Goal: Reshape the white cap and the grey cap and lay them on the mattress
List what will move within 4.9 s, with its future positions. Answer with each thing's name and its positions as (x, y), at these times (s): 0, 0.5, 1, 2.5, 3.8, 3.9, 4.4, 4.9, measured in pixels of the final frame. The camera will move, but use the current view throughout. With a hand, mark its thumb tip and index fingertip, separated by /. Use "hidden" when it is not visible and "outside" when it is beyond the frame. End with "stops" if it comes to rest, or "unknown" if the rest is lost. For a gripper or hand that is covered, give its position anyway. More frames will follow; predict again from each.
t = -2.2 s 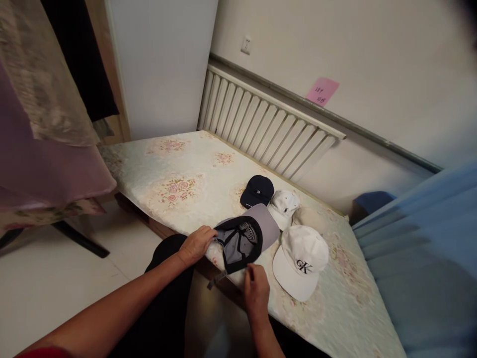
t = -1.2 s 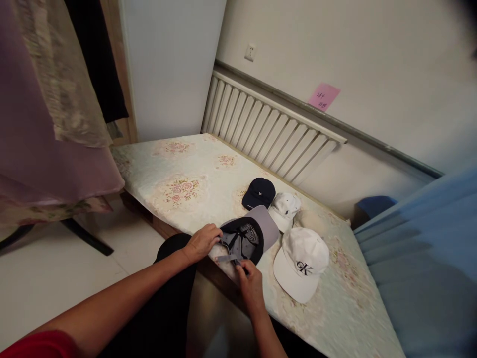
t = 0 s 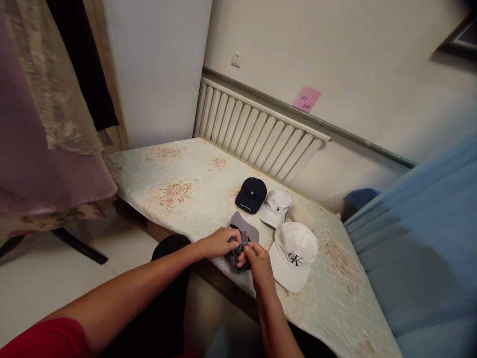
left hand: (236, 244)/(239, 246) (239, 245)/(239, 247) (236, 247)/(242, 247) (238, 244)/(242, 240) (238, 247)/(241, 248) (238, 249)/(241, 250) (238, 250)/(243, 250) (236, 254)/(239, 255)
right hand: (245, 246)/(242, 248) (242, 247)/(240, 250) (242, 247)/(241, 252) (247, 245)/(245, 250) (246, 243)/(242, 239) (245, 243)/(242, 240) (242, 248)/(242, 248) (246, 240)/(245, 239)

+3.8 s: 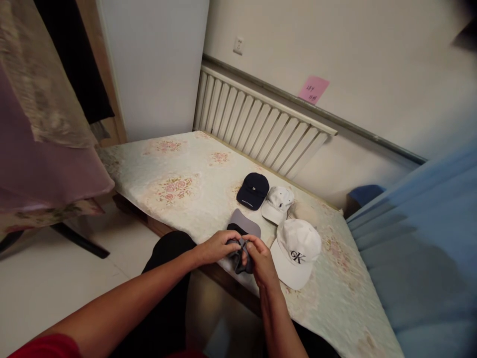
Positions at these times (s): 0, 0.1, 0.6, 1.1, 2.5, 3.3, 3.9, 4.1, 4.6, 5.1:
grey baseball cap: (241, 239) (241, 239) (242, 241) (243, 242) (236, 246) (233, 255) (232, 257) (232, 258) (231, 259) (234, 253)
left hand: (240, 246)/(243, 247) (240, 248)/(243, 249) (239, 249)/(245, 249) (238, 253)/(241, 254) (239, 257)/(243, 260) (233, 252)/(236, 251) (242, 254)/(232, 256) (240, 259)/(232, 259) (242, 257)/(233, 262) (220, 242)/(221, 244)
right hand: (248, 242)/(244, 238) (248, 242)/(244, 238) (244, 247)/(244, 247) (249, 239)/(248, 238) (248, 244)/(251, 250) (244, 252)/(248, 257) (242, 256)/(243, 260) (240, 257)/(241, 263) (239, 261)/(242, 268) (249, 243)/(252, 251)

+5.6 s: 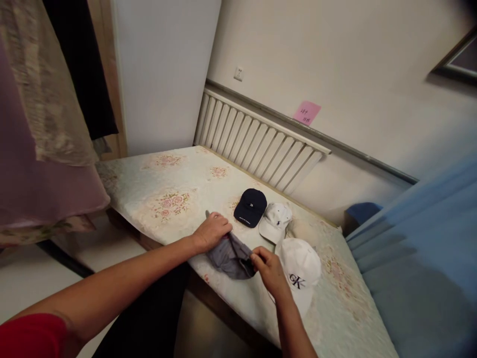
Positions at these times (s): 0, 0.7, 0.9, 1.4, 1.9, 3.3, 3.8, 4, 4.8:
grey baseball cap: (230, 253) (219, 257) (218, 257) (218, 259) (217, 259) (217, 261) (236, 258) (242, 256) (242, 255)
left hand: (227, 232)/(228, 234) (230, 267)/(236, 266) (228, 268)/(234, 267) (228, 272)/(231, 271) (225, 274)/(230, 272) (203, 239)/(198, 240) (228, 235)/(230, 235) (241, 232)/(242, 230) (235, 281)/(236, 278)
right hand: (252, 255)/(253, 262) (240, 270)/(238, 272) (239, 271)/(236, 270) (236, 274)/(234, 275) (234, 271)/(235, 277) (233, 285)/(235, 287) (241, 287)/(244, 291) (246, 273)/(246, 279) (248, 272)/(247, 276)

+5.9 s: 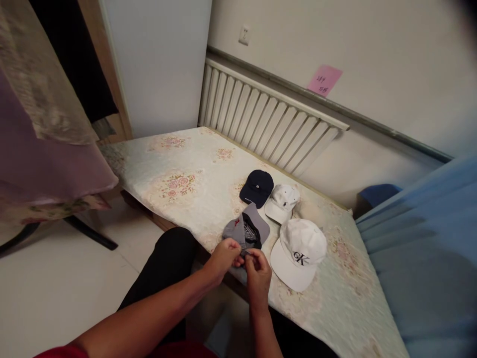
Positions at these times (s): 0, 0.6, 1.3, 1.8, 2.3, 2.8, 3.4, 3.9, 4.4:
left hand: (241, 251)/(240, 250) (241, 252)/(240, 252) (240, 254)/(241, 255) (239, 257)/(240, 258) stops

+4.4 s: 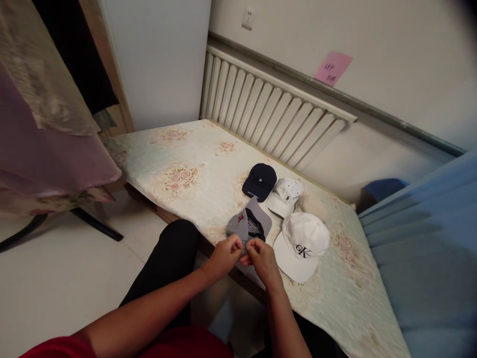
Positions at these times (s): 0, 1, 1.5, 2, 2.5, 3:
right hand: (247, 246)/(247, 249) (252, 238)/(250, 239) (241, 251)/(237, 246) (249, 248)/(245, 253) (245, 250)/(241, 251) (264, 234)/(264, 231)

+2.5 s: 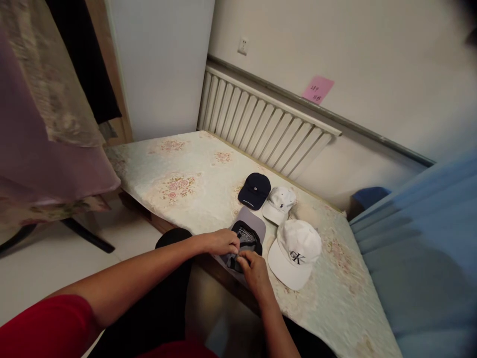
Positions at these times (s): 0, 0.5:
right hand: (241, 257)/(237, 258) (259, 242)/(259, 239)

